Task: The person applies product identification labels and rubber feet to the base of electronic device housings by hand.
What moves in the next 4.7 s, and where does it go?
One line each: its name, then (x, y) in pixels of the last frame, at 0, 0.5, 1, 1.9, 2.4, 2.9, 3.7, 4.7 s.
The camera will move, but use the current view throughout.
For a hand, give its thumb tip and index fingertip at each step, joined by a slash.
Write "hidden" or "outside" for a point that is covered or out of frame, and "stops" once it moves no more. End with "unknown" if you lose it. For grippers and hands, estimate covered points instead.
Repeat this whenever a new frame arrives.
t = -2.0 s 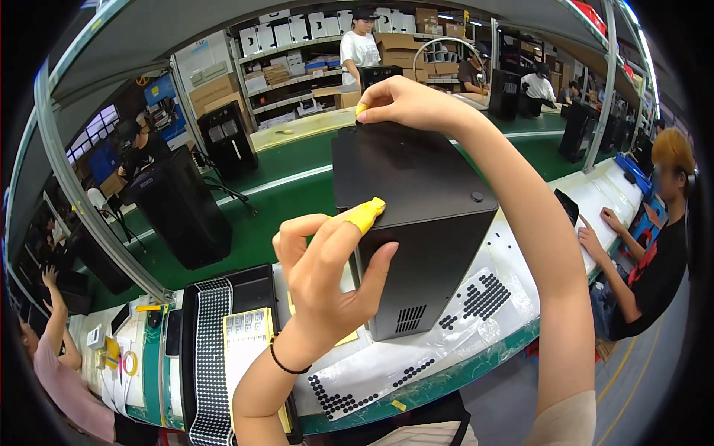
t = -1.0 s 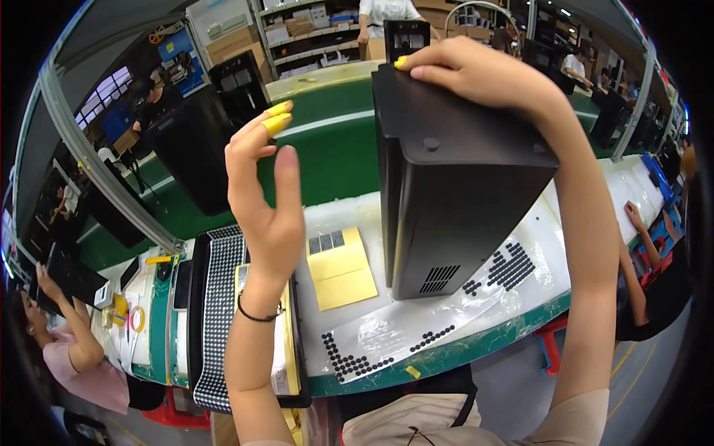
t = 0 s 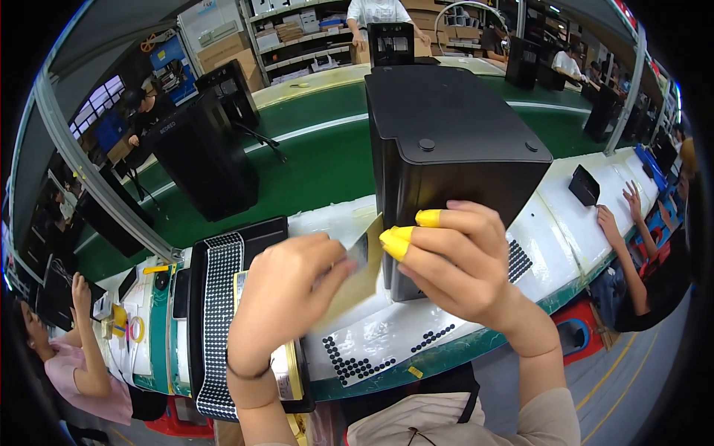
black dehumidifier housing: (452, 173) (452, 173) (452, 173) (431, 276) (425, 291) (433, 291) (453, 296) (535, 135)
yellow label backing sheet: (355, 273) (393, 312) (408, 330) (458, 439) outside outside outside (264, 270)
silver product label: hidden hidden (440, 376) (492, 294) (470, 350) (486, 333) (467, 265) (560, 54)
round black rubber foot: hidden hidden hidden (343, 115) (340, 121) (351, 122) (345, 99) hidden
left hand: (346, 270)/(335, 262) (375, 341)/(363, 335) (353, 331)/(343, 318) (340, 439)/(346, 426) outside/(344, 438) (275, 426)/(282, 427) outside (169, 326)/(185, 302)
right hand: (408, 263)/(402, 249) (397, 298)/(384, 305) (443, 357)/(458, 369) (488, 264)/(478, 110) (471, 339)/(493, 173) (503, 307)/(545, 174) (634, 117)/(588, 63) (541, 89)/(574, 81)

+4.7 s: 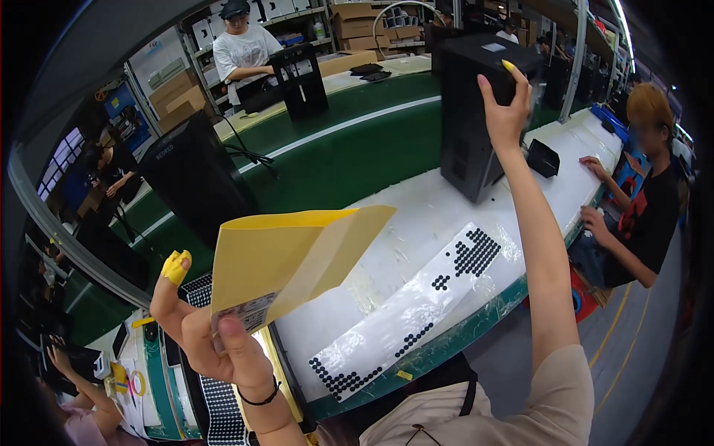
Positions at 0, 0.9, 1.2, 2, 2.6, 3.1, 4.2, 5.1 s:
black dehumidifier housing: (482, 117) (574, 140) stops
black dehumidifier housing: (201, 178) (201, 178) (201, 178) (201, 178) (222, 168) (224, 164) (320, 170) (344, 253)
yellow label backing sheet: (290, 262) (332, 291) (336, 308) (321, 314) stops
silver product label: hidden (327, 278) (315, 278) (358, 211) (353, 201) hidden hidden (409, 265)
left hand: (222, 319)/(228, 301) (312, 267)/(305, 266) (298, 253)/(300, 260) (245, 213)/(230, 209) (159, 146)/(148, 174) (161, 205)/(159, 196) (343, 286)/(312, 253) (348, 345)/(288, 288)
right hand: (481, 79)/(507, 66) (331, 259)/(323, 251) (318, 258)/(313, 256) (364, 213)/(361, 211) (376, 208)/(361, 206) (350, 158)/(360, 163) (403, 111)/(394, 95) (423, 266)/(445, 239)

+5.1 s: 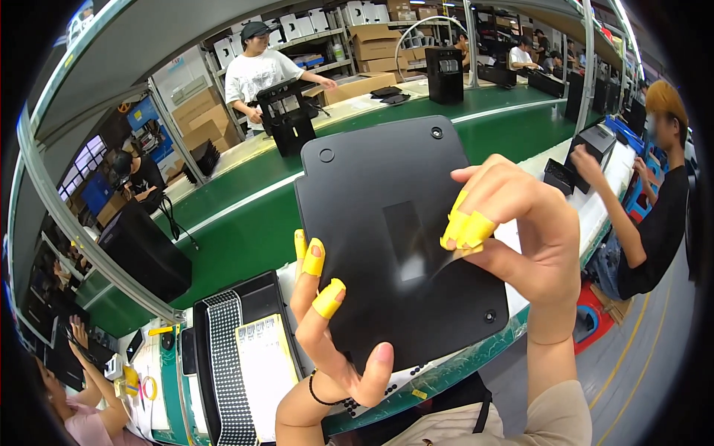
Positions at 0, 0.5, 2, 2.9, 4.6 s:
black dehumidifier housing: (396, 245) (395, 255) (406, 250) (382, 197) (372, 186)
silver product label: (444, 263) (432, 253) (424, 255) (355, 120) (355, 120)
left hand: (385, 342)/(335, 286) (396, 360)/(348, 311) (409, 363)/(361, 334) (319, 139)/(314, 124) (456, 324)/(469, 313)
right hand: (459, 260)/(477, 235) (422, 246)/(414, 177) (420, 158)/(409, 108) (465, 304)/(458, 300) (472, 279)/(474, 276)

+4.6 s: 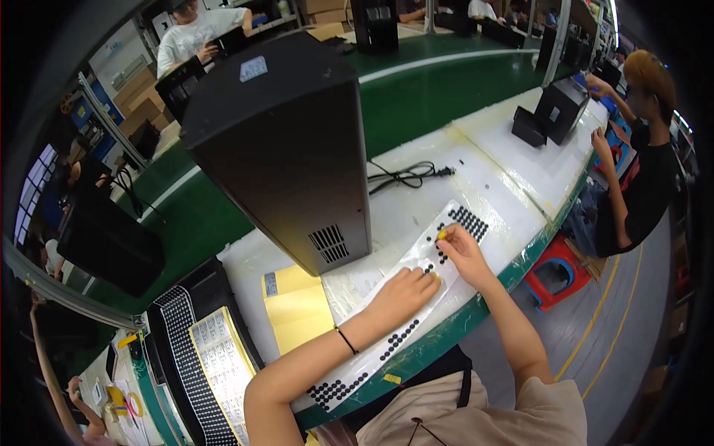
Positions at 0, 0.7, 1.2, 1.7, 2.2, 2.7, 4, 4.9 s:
black dehumidifier housing: (290, 151) (290, 151) (290, 151) (290, 151) (298, 170) (297, 186) (298, 205) (317, 230)
silver product label: (253, 68) (253, 68) (253, 68) (253, 68) (258, 142) (261, 161) (283, 203) (305, 239)
round black rubber foot: (440, 240) (321, 59) (317, 61) (330, 82) hidden hidden hidden (451, 346)
round black rubber foot: hidden hidden hidden (438, 263) (247, 295) hidden (270, 376) (298, 406)
round black rubber foot: hidden hidden hidden hidden (492, 232) (497, 258) (476, 316) (364, 56)
left hand: (422, 299)/(435, 285) (407, 282)/(434, 266) (405, 281)/(433, 264) (403, 280)/(428, 266) (223, 288)/(187, 293) (245, 325)/(213, 339) (173, 104)/(123, 75) (183, 118)/(187, 68)
right hand: (436, 246)/(438, 241) (328, 62)/(335, 51) (331, 65)/(324, 52) (354, 53)/(359, 43) (485, 244)/(493, 211) (488, 273)/(493, 239) (420, 312)/(492, 312) (386, 60)/(397, 47)

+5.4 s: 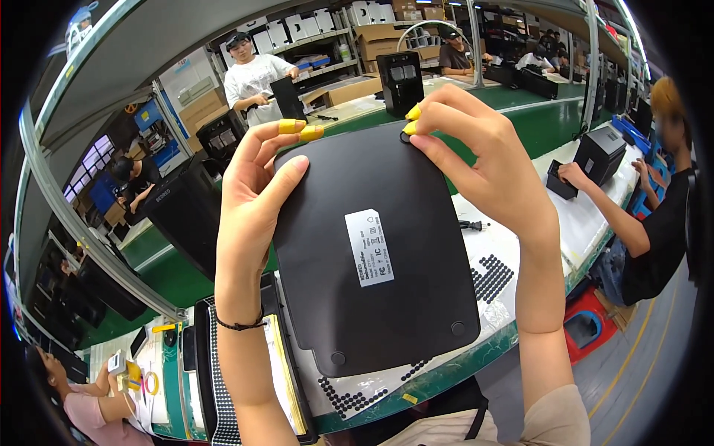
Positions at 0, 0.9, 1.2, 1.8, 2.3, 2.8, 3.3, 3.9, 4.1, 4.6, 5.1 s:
black dehumidifier housing: (374, 248) (377, 269) (378, 268) (359, 200) (362, 197) (470, 157) (521, 153) (506, 142) (497, 141) stops
yellow label backing sheet: (341, 326) (341, 326) (341, 326) (341, 326) (341, 326) (341, 326) (341, 326) (341, 326) (341, 326) (350, 332) (358, 319)
silver product label: (369, 248) (380, 279) (382, 279) (350, 161) hidden hidden hidden hidden hidden hidden hidden
silver product label: (319, 302) (319, 302) (319, 302) (319, 302) (319, 302) (319, 302) hidden hidden hidden (320, 313) (333, 296)
round black rubber foot: (457, 328) (460, 354) (460, 351) (429, 216) hidden hidden hidden hidden hidden hidden hidden
round black rubber foot: (337, 358) (346, 383) (347, 380) (319, 242) hidden hidden hidden hidden hidden hidden hidden
left hand: (304, 158)/(298, 127) (304, 182)/(301, 148) (305, 180)/(300, 149) (276, 213)/(278, 206) (303, 275)/(288, 257) (311, 281)/(300, 262) (318, 287)/(310, 269) (323, 288)/(316, 271) (322, 288)/(315, 273) (328, 306)/(331, 292) (338, 287)/(339, 281)
right hand: (425, 142)/(428, 136) (415, 152)/(381, 123) (411, 147)/(387, 107) (439, 248)/(440, 172) (367, 128)/(389, 96) (463, 97)/(487, 80) (503, 95)/(520, 84) (508, 101)/(531, 92) (488, 127)/(528, 124) (365, 275)/(364, 271) (354, 291)/(353, 288)

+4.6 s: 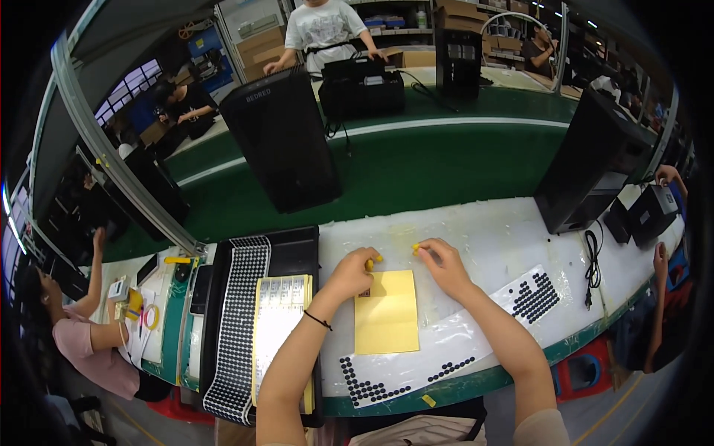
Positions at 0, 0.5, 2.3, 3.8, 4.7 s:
black dehumidifier housing: (283, 142) (283, 142) (283, 142) (283, 142) (346, 119)
yellow label backing sheet: (386, 312) (404, 305) (405, 316) (357, 299) (357, 299)
silver product label: (365, 287) (391, 278) (403, 276) (453, 222) (474, 205)
left hand: (369, 278)/(376, 262) (392, 263)/(393, 256) (407, 260)/(409, 265) (339, 245)/(335, 235) (291, 88)/(271, 106)
right hand: (420, 257)/(420, 251) (407, 271)/(407, 268) (422, 265)/(421, 258) (455, 229)/(466, 220) (469, 223)/(481, 211)

